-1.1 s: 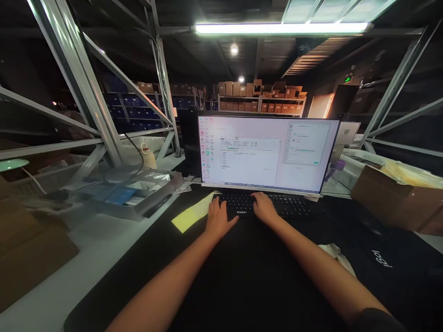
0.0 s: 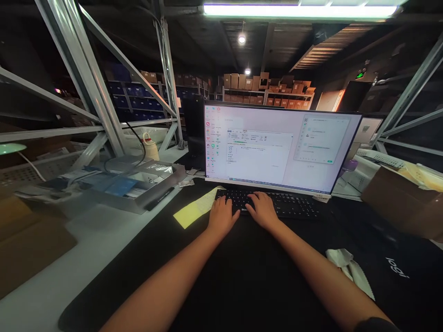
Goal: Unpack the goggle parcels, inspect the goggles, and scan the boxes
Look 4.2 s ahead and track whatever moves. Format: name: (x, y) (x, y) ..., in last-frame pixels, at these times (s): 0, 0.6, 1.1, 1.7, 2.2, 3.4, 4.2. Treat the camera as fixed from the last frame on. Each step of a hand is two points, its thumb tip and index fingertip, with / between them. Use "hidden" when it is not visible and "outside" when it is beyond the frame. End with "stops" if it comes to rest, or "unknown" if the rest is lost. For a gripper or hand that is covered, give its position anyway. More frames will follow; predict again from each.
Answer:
right hand: (248, 204)/(248, 196) (241, 208)/(240, 201) (247, 207)/(247, 196) (365, 217)/(366, 210) unknown

